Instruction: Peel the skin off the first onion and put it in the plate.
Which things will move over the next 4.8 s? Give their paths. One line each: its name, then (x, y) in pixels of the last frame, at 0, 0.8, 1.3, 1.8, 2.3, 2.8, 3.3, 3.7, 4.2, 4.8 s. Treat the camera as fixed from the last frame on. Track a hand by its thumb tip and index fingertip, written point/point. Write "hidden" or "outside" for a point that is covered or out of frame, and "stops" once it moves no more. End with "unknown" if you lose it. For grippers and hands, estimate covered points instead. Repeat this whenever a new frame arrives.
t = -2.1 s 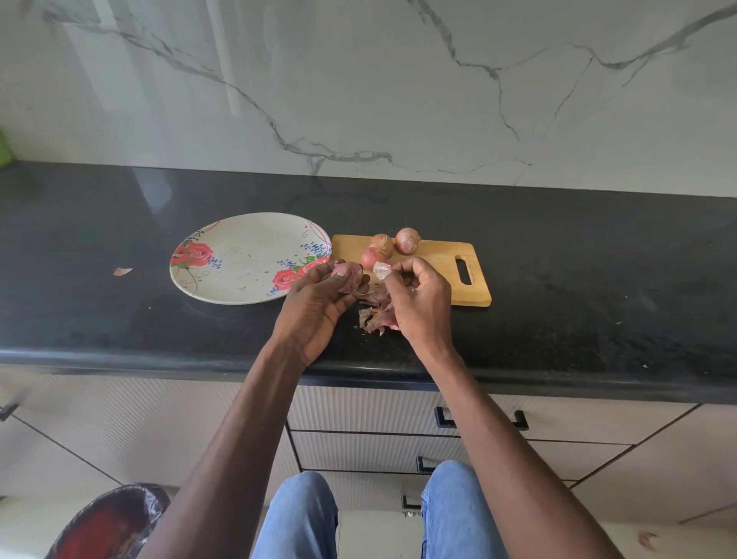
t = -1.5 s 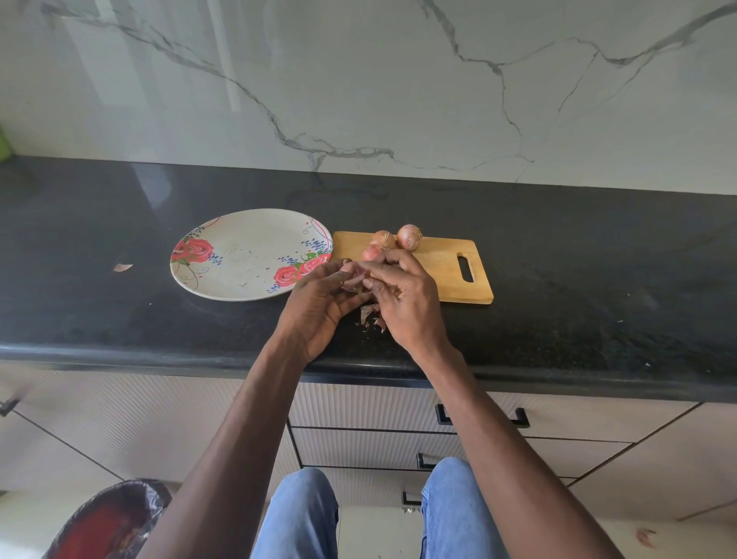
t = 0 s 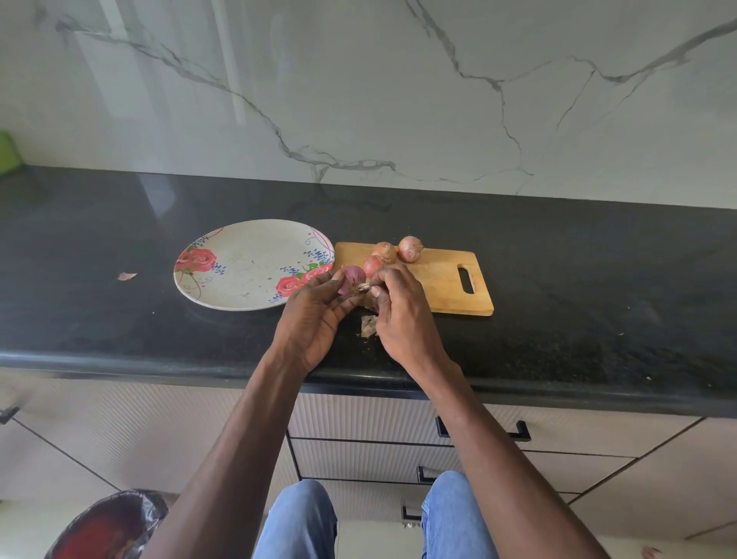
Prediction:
small red onion: (351, 279) (356, 279) (360, 280) (370, 295) (369, 295) (363, 295) (354, 294) (352, 293) (362, 289) (360, 290)
left hand: (342, 277)/(352, 275) (355, 281)/(352, 265) (364, 293)/(354, 268) (372, 293)/(369, 280) (358, 279)/(374, 284) (353, 278)/(369, 281) (347, 272)/(359, 283) (341, 271)/(361, 287) (354, 276)/(364, 283) (346, 278)/(362, 285)
right hand: (378, 290)/(374, 286) (374, 293)/(372, 294) (384, 281)/(383, 271) (386, 282)/(383, 280) (388, 281)/(387, 285) (381, 285)/(379, 275) (375, 280)/(373, 281) (373, 283)/(367, 284) (378, 280)/(371, 286) (374, 282)/(375, 295)

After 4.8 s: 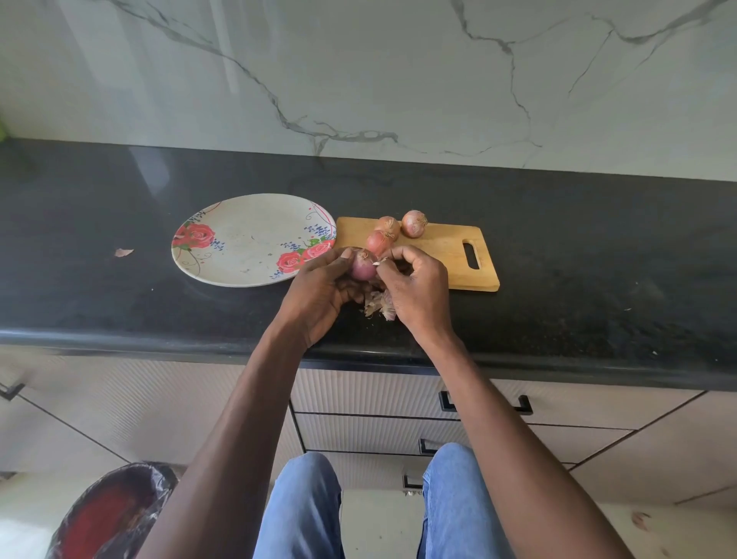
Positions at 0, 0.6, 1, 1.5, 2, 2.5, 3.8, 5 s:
small red onion: (364, 265) (351, 259) (360, 264) (365, 269) (363, 268) (355, 260) stops
left hand: (350, 253)/(365, 260) (339, 246)/(347, 249) (355, 254)/(360, 252) (359, 257)/(362, 259) (352, 255)/(364, 259) (337, 246)/(349, 252) (345, 249)/(353, 241) (345, 247)/(361, 253)
right hand: (378, 257)/(379, 270) (379, 257)/(378, 253) (371, 262)/(375, 251) (372, 264)/(381, 283) (378, 261)/(377, 267) (386, 256)/(384, 261) (368, 250)/(368, 258) (376, 263)/(372, 278)

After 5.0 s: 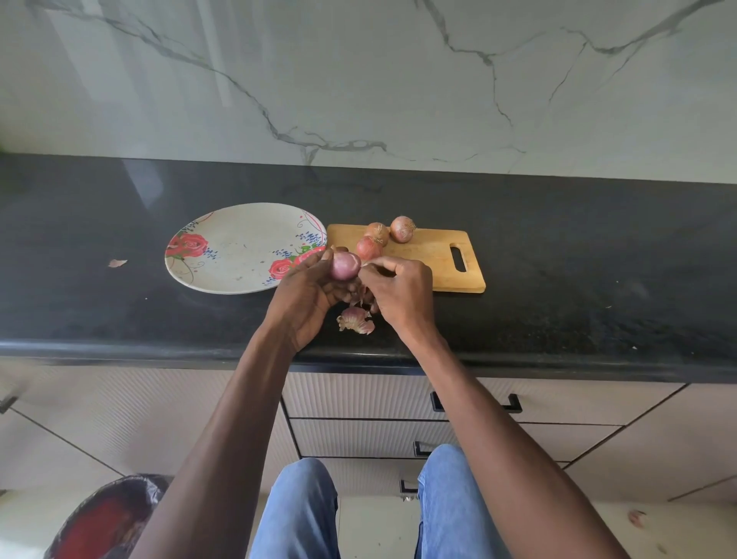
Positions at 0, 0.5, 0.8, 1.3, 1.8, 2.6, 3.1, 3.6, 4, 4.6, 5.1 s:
left hand: (335, 253)/(350, 258) (338, 257)/(344, 254) (340, 258)/(346, 248) (350, 262)/(354, 250) (353, 264)/(360, 253) (355, 267)/(350, 250) (350, 264)/(355, 258) (340, 261)/(348, 257) (332, 256)/(334, 253) (359, 266)/(354, 247) (352, 261)/(353, 256)
right hand: (365, 268)/(361, 283) (375, 263)/(372, 275) (359, 260)/(369, 249) (355, 261)/(361, 280) (362, 264)/(372, 287) (368, 262)/(366, 257) (369, 262)/(368, 271) (372, 257)/(368, 271) (374, 268)/(368, 258) stops

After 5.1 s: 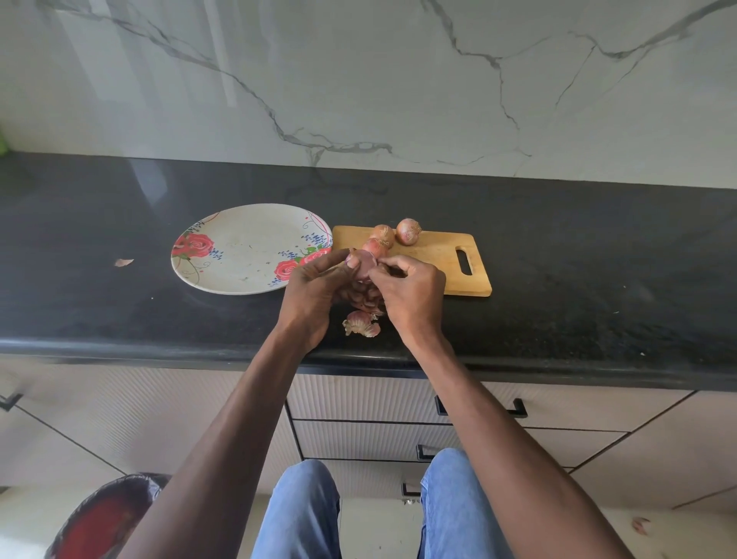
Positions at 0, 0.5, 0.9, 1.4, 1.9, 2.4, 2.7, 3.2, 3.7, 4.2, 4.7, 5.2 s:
left hand: (358, 264)/(359, 258) (346, 261)/(347, 257) (359, 265)/(354, 253) (364, 266)/(361, 253) (347, 262)/(354, 261) (351, 261)/(355, 251) (361, 266)/(364, 254) (359, 264)/(366, 254) (340, 258)/(349, 259) (352, 261)/(356, 251) (359, 265)/(362, 254) (359, 267)/(367, 258)
right hand: (367, 259)/(371, 264) (374, 269)/(370, 266) (369, 264)/(367, 264) (368, 266)/(371, 279) (376, 266)/(376, 253) (363, 263)/(372, 252) (364, 262)/(365, 266) (366, 262)/(369, 272) (381, 262)/(375, 264) (366, 262)/(373, 254) (365, 264)/(372, 283) (368, 260)/(372, 277)

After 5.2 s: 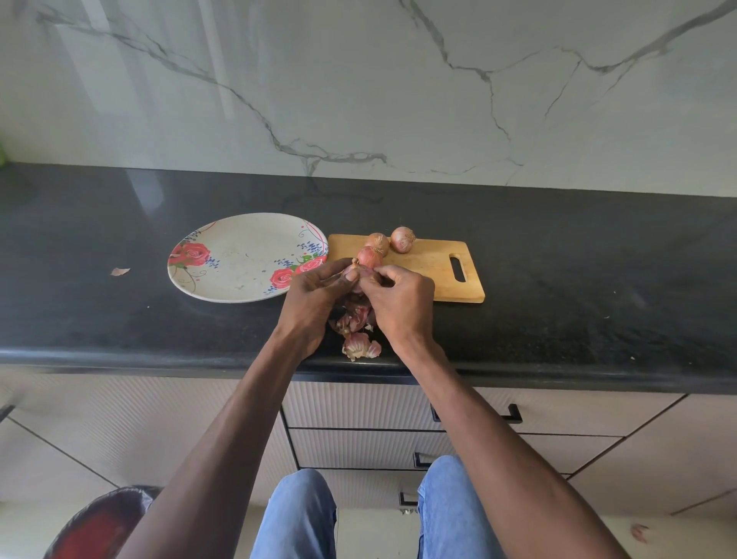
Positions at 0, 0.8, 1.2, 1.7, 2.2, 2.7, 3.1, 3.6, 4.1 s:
small red onion: (358, 277) (352, 273) (347, 274) (336, 269) (353, 271) (355, 274) (352, 273) (343, 268) (343, 271)
left hand: (355, 275)/(362, 265) (347, 270)/(352, 265) (341, 274)/(353, 267) (332, 269)/(332, 261) (354, 275)/(352, 259) (354, 273)/(358, 265) (346, 274)/(356, 269) (336, 270)/(345, 267) (341, 273)/(340, 258)
right hand: (363, 268)/(367, 285) (366, 260)/(365, 282) (374, 271)/(364, 281) (370, 274)/(369, 289) (370, 268)/(370, 261) (372, 269)/(370, 278) (379, 266)/(373, 278) (381, 267)/(373, 271) (361, 273)/(370, 259)

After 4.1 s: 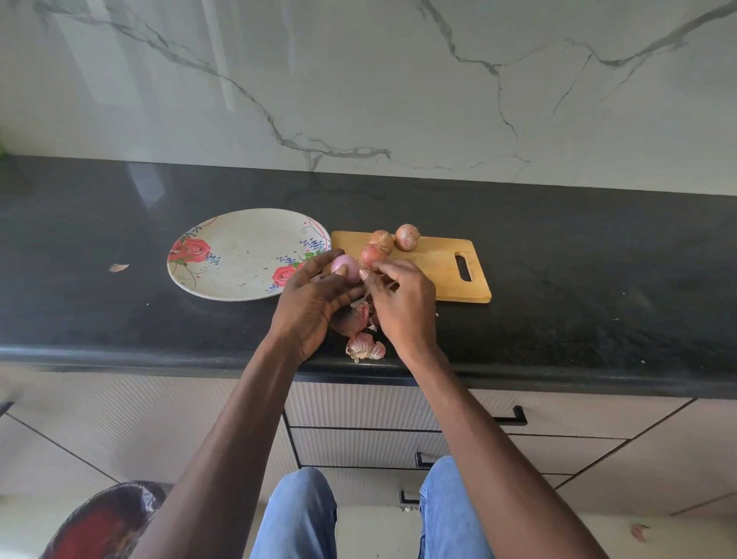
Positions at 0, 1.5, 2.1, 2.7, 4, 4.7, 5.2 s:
left hand: (344, 272)/(344, 255) (355, 269)/(363, 266) (341, 265)/(340, 256) (349, 272)/(355, 268) (348, 274)/(348, 261) (360, 277)/(366, 266) (356, 275)/(364, 267)
right hand: (365, 271)/(374, 257) (378, 265)/(374, 269) (376, 274)/(376, 265) (375, 272)/(372, 271) (385, 288)/(380, 277) (376, 277)/(372, 279) (374, 272)/(379, 285)

